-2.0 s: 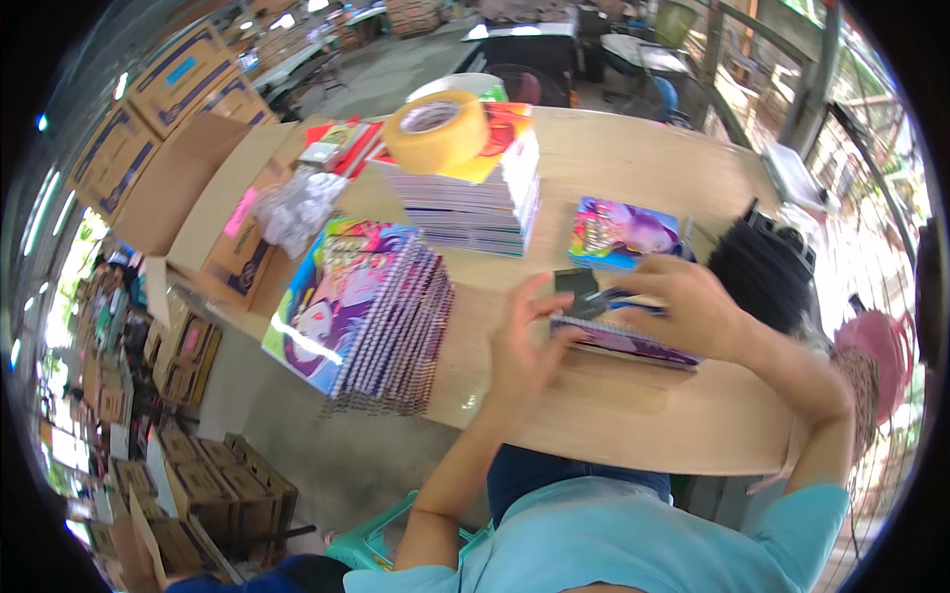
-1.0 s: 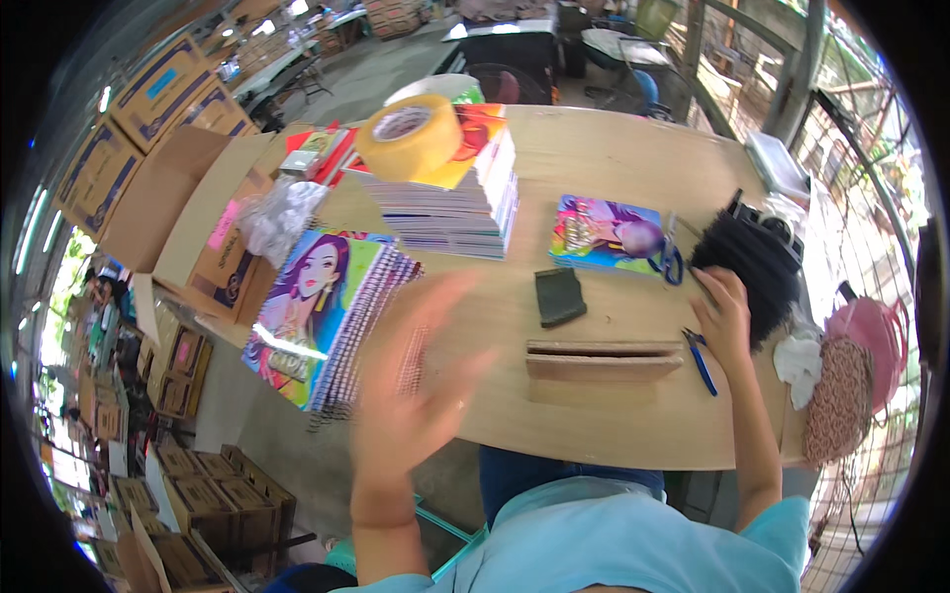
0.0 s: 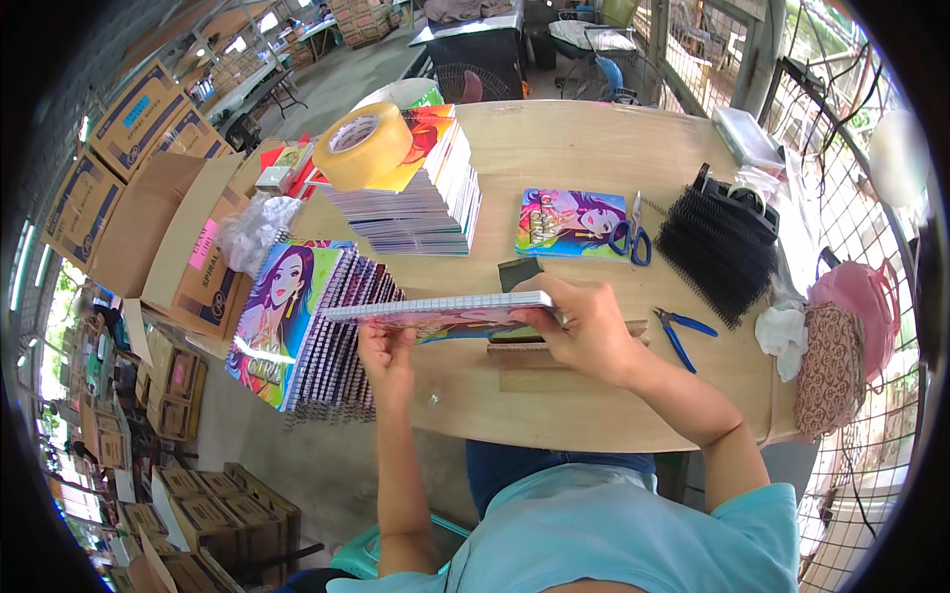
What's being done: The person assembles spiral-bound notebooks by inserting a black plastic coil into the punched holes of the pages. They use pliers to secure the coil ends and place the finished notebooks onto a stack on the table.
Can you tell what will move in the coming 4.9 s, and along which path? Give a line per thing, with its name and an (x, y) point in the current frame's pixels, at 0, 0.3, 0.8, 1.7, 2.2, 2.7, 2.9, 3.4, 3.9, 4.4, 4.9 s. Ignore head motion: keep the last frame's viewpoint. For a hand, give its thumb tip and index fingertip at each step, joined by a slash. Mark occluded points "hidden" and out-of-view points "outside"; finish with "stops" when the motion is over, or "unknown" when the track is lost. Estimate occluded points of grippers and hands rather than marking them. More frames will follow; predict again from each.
colorful spiral notebook: (438, 313) (455, 320) (568, 328) (568, 343) (571, 346) (571, 338) (567, 338) (563, 329) stops
dark green rubber pad: (521, 276) (521, 276) (521, 276) (521, 276) (521, 276) (521, 276) (521, 276) (529, 286) (657, 307) (651, 296) (629, 313)
black plastic coil: hidden hidden hidden (687, 310) (689, 325) (697, 344) (689, 351) (681, 338) (692, 343) (677, 343) (681, 336)
left hand: (413, 324)/(387, 302) (428, 333)/(402, 314) (517, 363)/(481, 308) (623, 362)/(637, 348) (620, 368)/(637, 353) (626, 349)/(633, 326) (635, 353)/(641, 327) (639, 343)/(643, 330) (604, 346)/(595, 325) (616, 343)/(598, 334) (618, 342)/(597, 329)
right hand: (522, 312)/(523, 298) (534, 322)/(532, 307) (628, 337)/(628, 304) (676, 320)/(661, 300) (667, 361)/(663, 351) (649, 357)/(651, 339) (648, 343)/(642, 305) (540, 318)/(515, 300) (658, 313)/(627, 308) (662, 301)/(630, 297) (637, 314)/(626, 311)

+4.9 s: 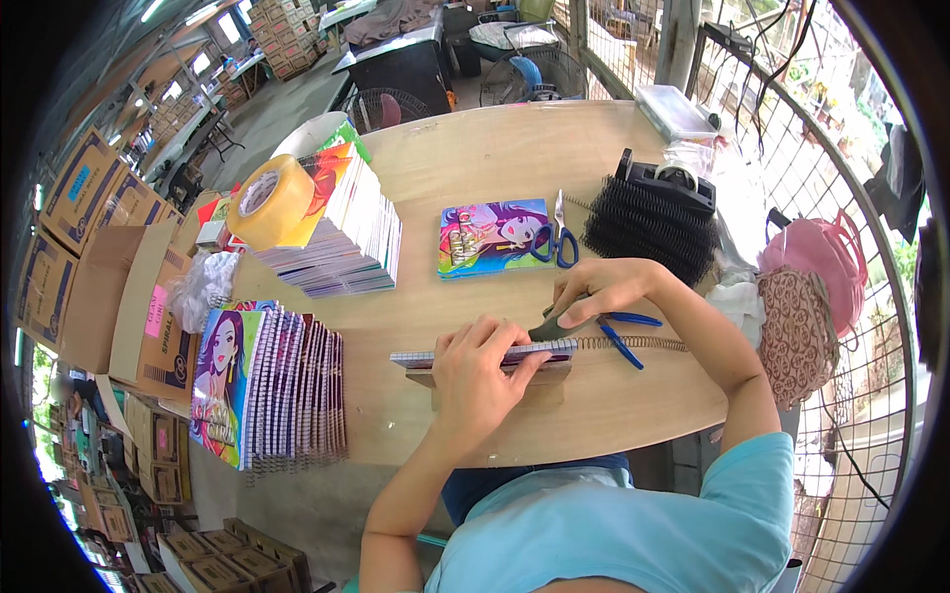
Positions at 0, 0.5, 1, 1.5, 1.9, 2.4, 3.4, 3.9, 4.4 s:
blue-handled pliers: (620, 331) (620, 331) (620, 331) (620, 331) (620, 331) (620, 331) (619, 317) (380, 306) (551, 260)
dark green rubber pad: (557, 325) (553, 313) (541, 322) (491, 333) (478, 333) (444, 332) stops
black plastic coil: (612, 342) (603, 350) (589, 352) (566, 353) (543, 355) (517, 351) (505, 347) (506, 346) (503, 353)
left hand: (546, 359)/(520, 351) (515, 360)/(498, 348) (471, 363)/(456, 356) (445, 364)/(430, 354) (422, 365)/(408, 353) (425, 366)/(400, 341) (426, 358)/(408, 339) (428, 353)/(396, 318) (451, 365)/(410, 320)
right hand: (565, 325)/(558, 320) (552, 315)/(537, 315) (537, 327)/(519, 327) (496, 338)/(490, 322) (474, 335)/(464, 329) (452, 329)/(454, 330) (619, 319)/(623, 296) (417, 346)/(412, 338) (549, 276)/(554, 253)

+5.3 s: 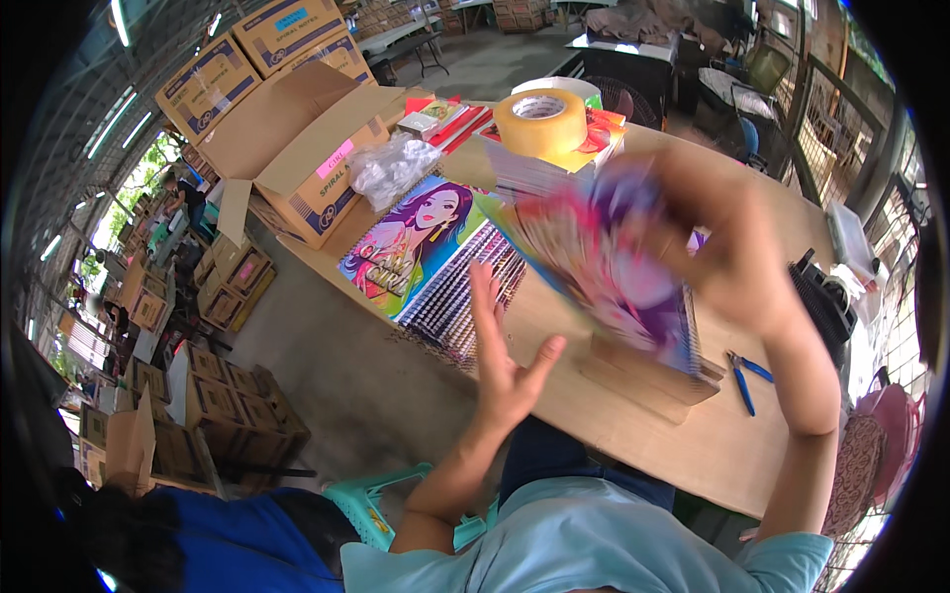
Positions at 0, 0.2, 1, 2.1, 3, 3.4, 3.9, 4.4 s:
colorful spiral notebook: (601, 267) (460, 197) (435, 225) stops
colorful spiral notebook: (695, 256) (695, 256) (695, 256) (668, 262) (671, 348) (666, 344) (653, 349) (665, 346)
black plastic coil: (689, 304) (548, 249) (463, 245) stops
black plastic coil: hidden hidden hidden hidden hidden hidden (801, 343) (756, 374)
left hand: (562, 339)/(473, 268) (370, 217)/(333, 176) (492, 364)/(493, 310) (581, 257)/(580, 233) (613, 369)/(598, 314) (683, 397)/(694, 331) (722, 387)/(730, 347) (708, 374)/(713, 366)
right hand: (639, 231)/(620, 172) (556, 108)/(569, 80) (621, 259)/(621, 243) (713, 274)/(741, 246) (704, 393)/(724, 360) (762, 345)/(768, 335) (786, 332)/(797, 297) (746, 376)/(743, 360)

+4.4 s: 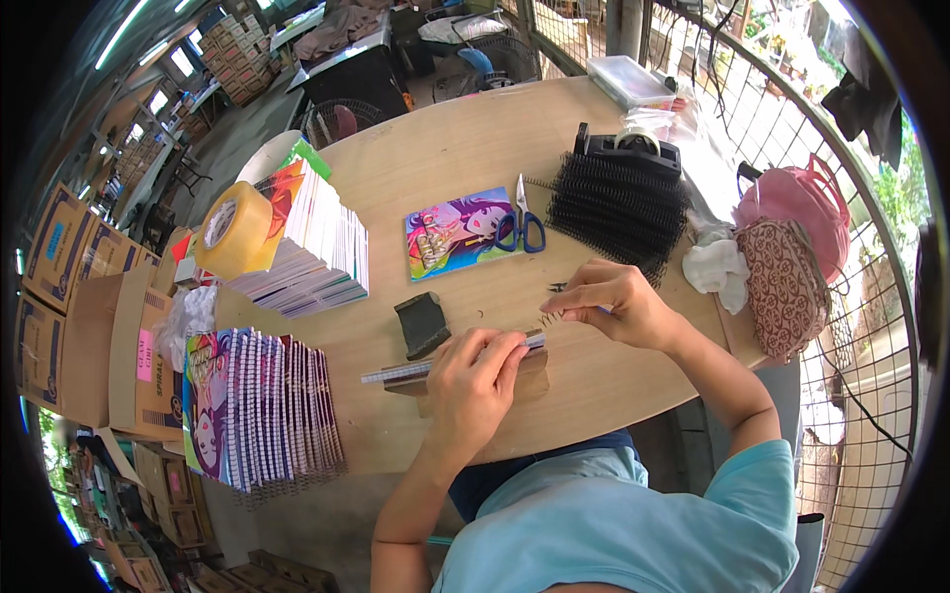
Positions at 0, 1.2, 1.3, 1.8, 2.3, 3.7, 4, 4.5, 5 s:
dark green rubber pad: (422, 323) (422, 323) (422, 325) (540, 319) (508, 309) (426, 334) (408, 349) (417, 330) (417, 330)
black plastic coil: (576, 307) (562, 344) (573, 331) (573, 338) (552, 334) (493, 348) (476, 353) (470, 357) (467, 355)
left hand: (521, 349)/(517, 340) (546, 355)/(536, 339) (549, 352)/(537, 339) (500, 356)/(489, 341) (489, 360)/(467, 340) (396, 375)/(374, 364) (399, 377)/(349, 346) (405, 381)/(377, 356) (397, 378)/(390, 361)
right hand: (568, 315)/(549, 307) (464, 304)/(432, 261) (445, 330)/(408, 300) (555, 319)/(532, 321) (516, 314)/(517, 303) (418, 336)/(421, 339) (407, 350)/(415, 340) (478, 299)/(468, 272) (579, 276)/(571, 246)

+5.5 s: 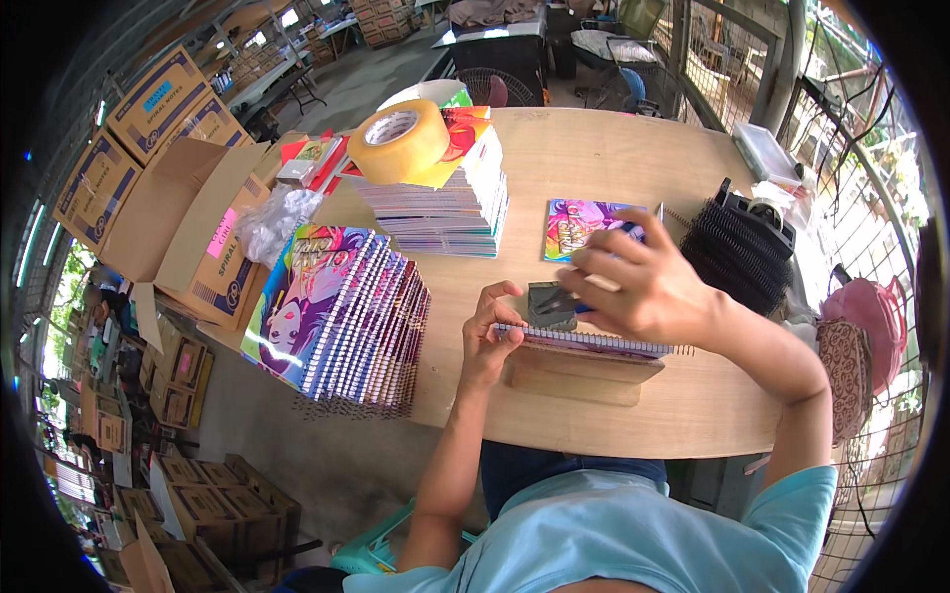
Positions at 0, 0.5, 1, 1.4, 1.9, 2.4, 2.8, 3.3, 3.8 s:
colorful spiral notebook: (582, 341) (581, 345) (585, 346) (348, 236) (310, 291) stops
colorful spiral notebook: (595, 228) (595, 228) (595, 228) (595, 228) (595, 228) (601, 233) (589, 184) (472, 306) (595, 343)
blue-handled pliers: (591, 301) (511, 275) (662, 253) (695, 321) (697, 316) (713, 314) stops
black plastic coil: (594, 339) (595, 342) (598, 337) (242, 228) hidden hidden hidden hidden hidden
left hand: (522, 337)/(521, 329) (525, 335)/(526, 313) (560, 328)/(538, 299) (220, 240)/(213, 219) (256, 263)/(233, 237) (565, 220)/(560, 231) (538, 193)/(545, 172) (432, 313)/(419, 292) (521, 363)/(507, 311)
right hand: (590, 313)/(574, 282) (529, 328)/(537, 312) (664, 268)/(665, 244) (696, 328)/(701, 308) (695, 325)/(703, 297) (620, 271)/(620, 241) (636, 234)/(690, 195) (557, 318)/(557, 309) (647, 368)/(664, 324)

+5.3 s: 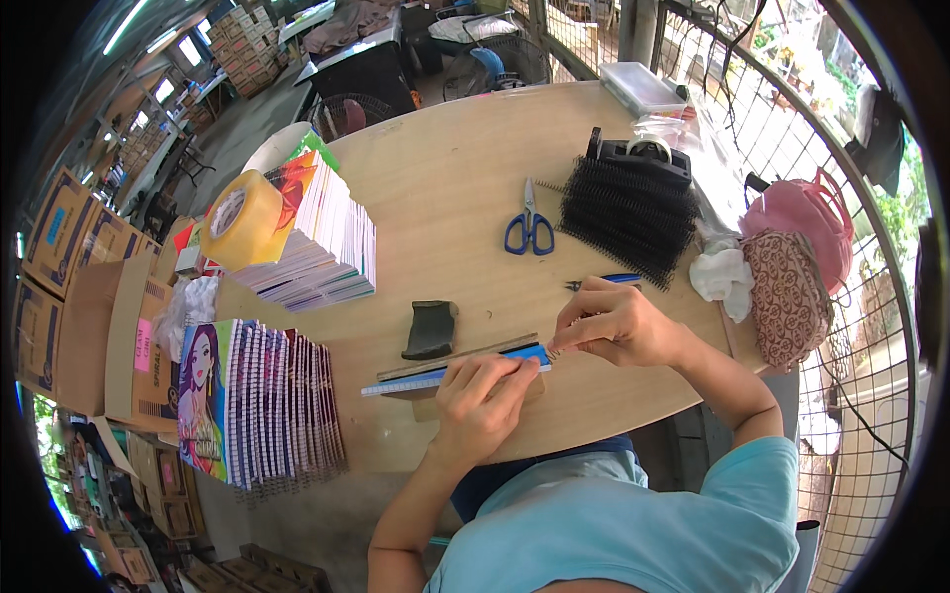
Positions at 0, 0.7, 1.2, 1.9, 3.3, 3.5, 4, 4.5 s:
dark green rubber pad: (429, 329) (429, 329) (429, 329) (470, 287) (457, 336) (458, 333) (417, 346) (383, 342)
black plastic coil: (572, 341) (571, 344) (558, 352) (587, 342) (540, 347) (524, 348) (501, 357) (474, 352)
left hand: (527, 373)/(535, 364) (527, 356)/(531, 349) (531, 360)/(521, 336) (545, 358)/(531, 337) (417, 373)/(402, 366) (418, 373)/(403, 365) (395, 379)/(380, 364) (396, 379)/(334, 341)
right hand: (568, 357)/(558, 347) (564, 355)/(549, 342) (542, 370)/(524, 327) (477, 299)/(475, 286) (502, 314)/(472, 340) (465, 331)/(458, 333) (435, 355)/(434, 342) (398, 345)/(411, 336)

